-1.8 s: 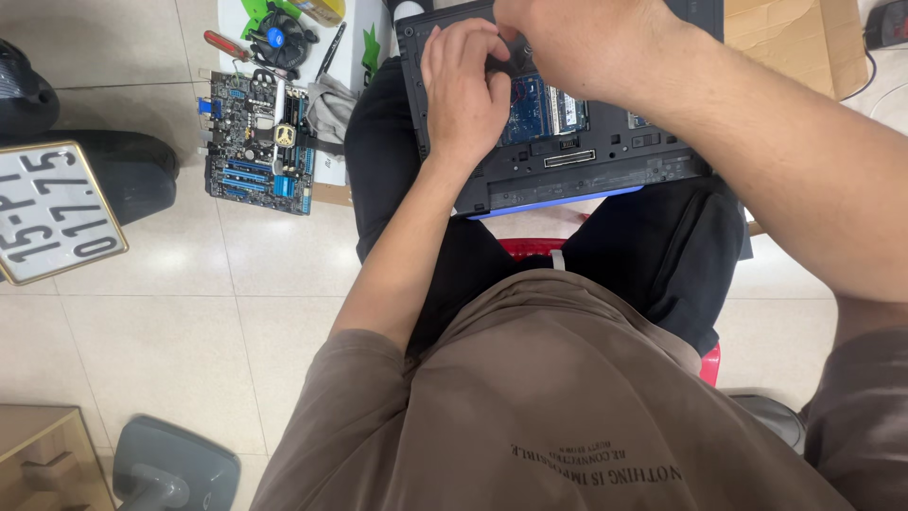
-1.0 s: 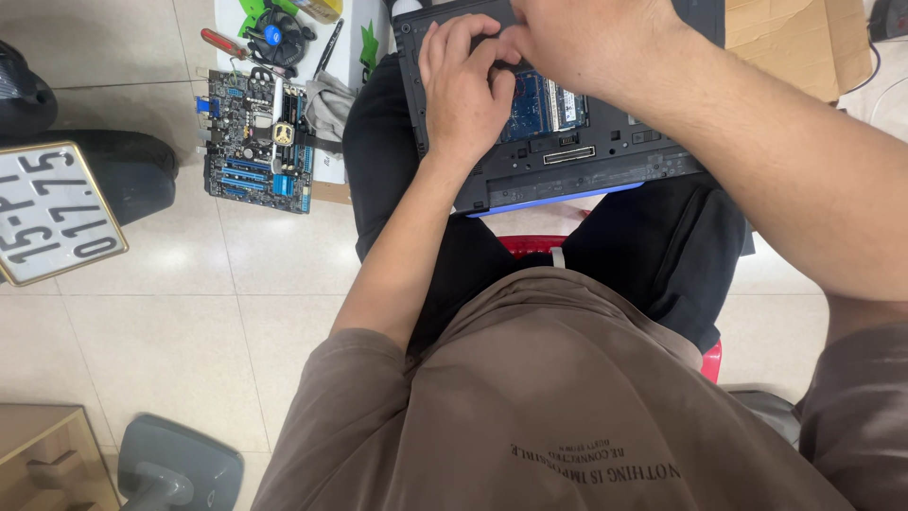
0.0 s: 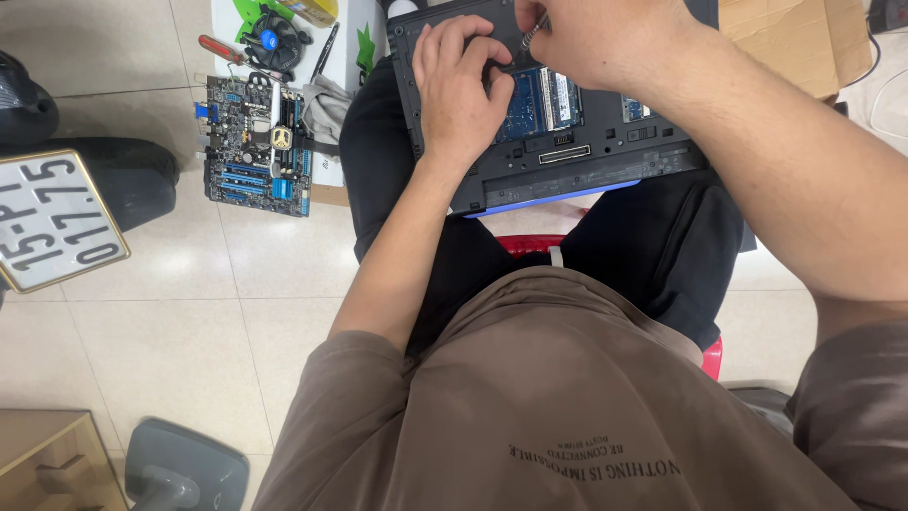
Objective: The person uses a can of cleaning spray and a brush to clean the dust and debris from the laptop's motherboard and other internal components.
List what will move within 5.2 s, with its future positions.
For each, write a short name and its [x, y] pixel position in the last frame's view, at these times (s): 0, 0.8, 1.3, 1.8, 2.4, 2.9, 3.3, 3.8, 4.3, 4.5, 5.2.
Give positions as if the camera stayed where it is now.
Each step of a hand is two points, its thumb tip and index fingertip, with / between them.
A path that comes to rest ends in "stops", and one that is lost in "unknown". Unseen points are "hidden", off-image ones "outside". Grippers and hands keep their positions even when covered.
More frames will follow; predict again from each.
small silver precision screwdriver: [536, 28] [525, 43] hidden hidden hidden [533, 25] [634, 33] [671, 87] stops
left hand: [493, 78]/[506, 71] [496, 76]/[508, 71] [493, 80]/[501, 69] [492, 80]/[502, 71] [493, 79]/[502, 69] [494, 78]/[505, 71] [508, 73]/[502, 62] [484, 80]/[502, 55] [512, 89]/[499, 53] [519, 85]/[498, 55] [512, 78]/[518, 40]
right hand: [550, 37]/[539, 42] [542, 37]/[533, 56] [519, 42]/[546, 59] [563, 27]/[571, 51] [547, 33]/[534, 48] [556, 25]/[533, 21] [635, 43]/[659, 29] [680, 101]/[696, 94] [675, 102]/[691, 95] stops

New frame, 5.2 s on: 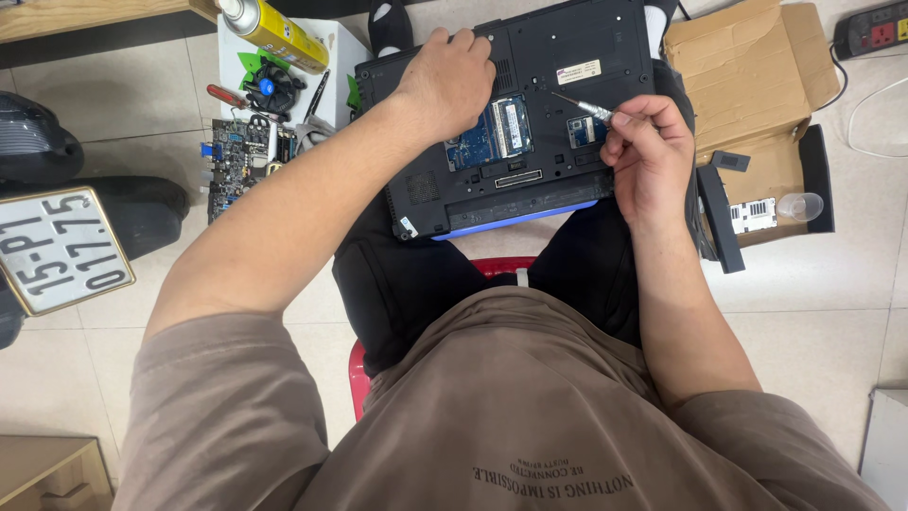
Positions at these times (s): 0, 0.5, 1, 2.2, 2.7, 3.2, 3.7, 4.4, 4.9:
small silver precision screwdriver: [607, 116] [609, 115] [576, 89] [504, 77] [502, 76] [499, 77] hidden hidden hidden
left hand: [477, 111]/[481, 77] [490, 112]/[468, 78] [467, 90]/[438, 106] [449, 90]/[470, 112] [444, 95]/[466, 109] [434, 95]/[461, 104] [464, 106]/[474, 83] [428, 85]/[440, 78] [431, 88]/[445, 82]
right hand: [619, 124]/[629, 121] [622, 122]/[629, 119] [580, 88]/[596, 85] [509, 86]/[498, 70] [509, 86]/[496, 69] [511, 86]/[496, 71] [478, 81]/[475, 79] [466, 77]/[494, 65] [493, 87]/[474, 86]

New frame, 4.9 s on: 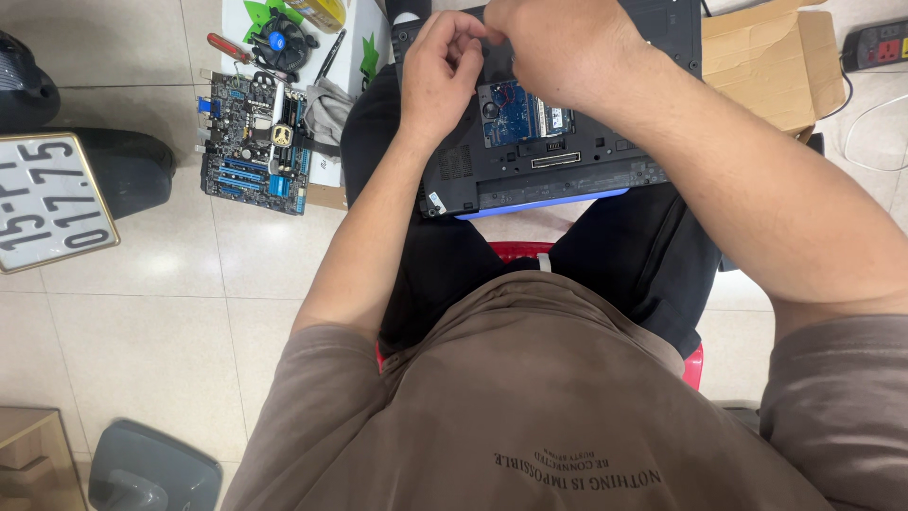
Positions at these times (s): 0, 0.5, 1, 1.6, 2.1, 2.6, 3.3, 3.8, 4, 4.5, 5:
small silver precision screwdriver: hidden hidden hidden [556, 57] [552, 84] [547, 97] [588, 85] [632, 66] [631, 65] stops
left hand: [473, 52]/[489, 47] [475, 55]/[495, 53] [476, 53]/[488, 51] [477, 56]/[486, 54] [479, 55]/[488, 54] [491, 65]/[503, 65] [506, 78]/[502, 72] [506, 96]/[509, 58] [508, 90]/[509, 59] [507, 91]/[499, 87] [515, 91]/[511, 63]
right hand: [536, 58]/[516, 56] [530, 60]/[518, 55] [528, 39]/[531, 50] [568, 56]/[560, 56] [555, 83]/[548, 81] [550, 122]/[536, 109] [601, 101]/[596, 98] [644, 84]/[643, 81] stops

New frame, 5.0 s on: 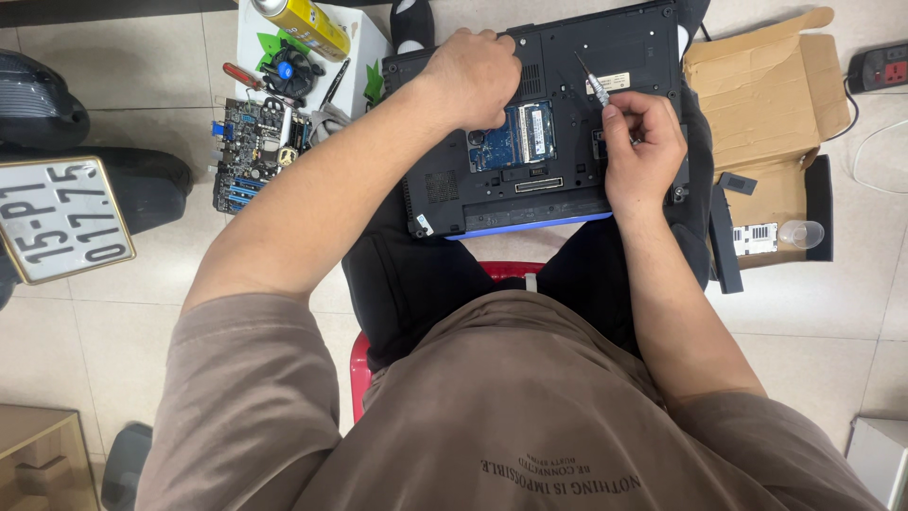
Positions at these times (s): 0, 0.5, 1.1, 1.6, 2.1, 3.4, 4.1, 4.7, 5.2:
small silver precision screwdriver: [603, 97] [601, 96] [601, 96] [600, 96] [600, 95] hidden [597, 99] [544, 76] [523, 75]
left hand: [503, 118]/[499, 92] [494, 103]/[502, 88] [487, 109]/[505, 84] [500, 103]/[507, 86] [498, 99]/[505, 83] [500, 82]/[500, 94] [432, 33]/[458, 52] [426, 44]/[455, 63] [425, 44]/[454, 63]
right hand: [616, 115]/[615, 112] [616, 115]/[613, 113] [615, 115]/[612, 113] [614, 115]/[613, 113] [614, 115]/[613, 113] [617, 116]/[616, 111] [607, 117]/[610, 112] [551, 68]/[554, 54] [529, 63]/[533, 51]

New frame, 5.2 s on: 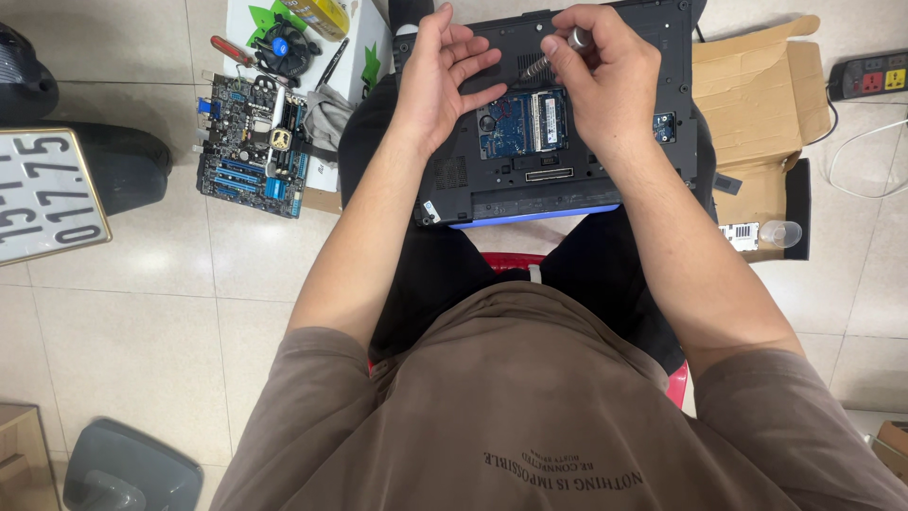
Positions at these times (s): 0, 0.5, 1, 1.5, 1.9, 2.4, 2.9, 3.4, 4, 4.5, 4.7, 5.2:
small silver precision screwdriver: [548, 58] [538, 65] [528, 69] [529, 70] [531, 68] [521, 73] [527, 59] [534, 63] [567, 76] [571, 72] [576, 75] [581, 89]
left hand: [448, 20]/[474, 43] [446, 20]/[473, 45] [445, 19]/[473, 42] [444, 9]/[479, 37] [447, 11]/[478, 35] [439, 11]/[476, 34] [447, 10]/[477, 32] [449, 14]/[478, 35] [446, 12]/[478, 32] [449, 15]/[480, 35] [453, 12]/[488, 32] [466, 9]/[508, 14]
right hand: [554, 46]/[560, 33] [539, 62]/[549, 58] [536, 73]/[523, 57] [541, 67]/[530, 50] [540, 65]/[529, 46] [535, 64]/[515, 44] [542, 59]/[517, 44] [547, 62]/[536, 36] [567, 73]/[574, 65] [577, 70]/[584, 58] [582, 73]/[591, 61] [586, 89]/[594, 79]

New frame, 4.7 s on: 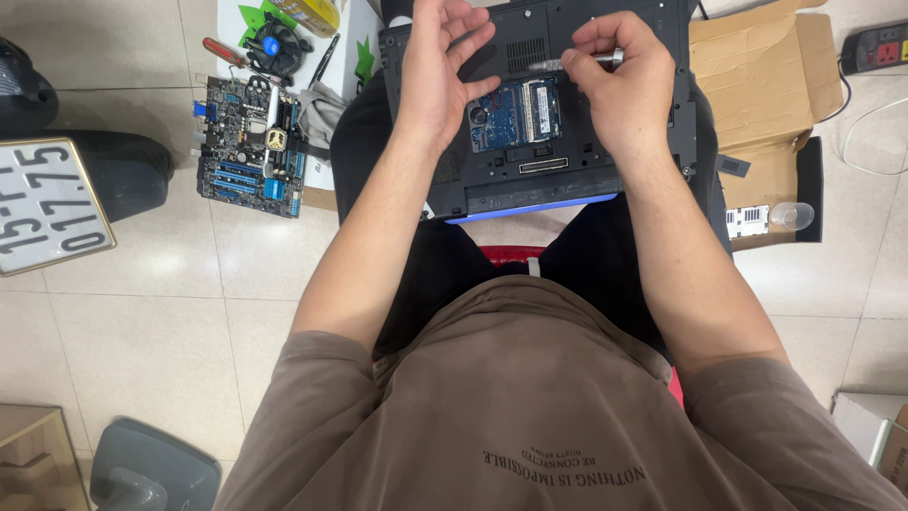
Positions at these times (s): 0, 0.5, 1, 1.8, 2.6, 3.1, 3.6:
small silver precision screwdriver: [566, 62] [572, 77] [564, 67] [539, 57] [510, 60] stops
left hand: [435, 4]/[473, 22] outside/[493, 3] [427, 1]/[463, 25] [418, 8]/[460, 28] [423, 16]/[463, 28] stops
right hand: [573, 61]/[581, 47] [577, 77]/[585, 66] [569, 64]/[575, 53] [551, 58]/[543, 45] [523, 60]/[514, 49] unknown

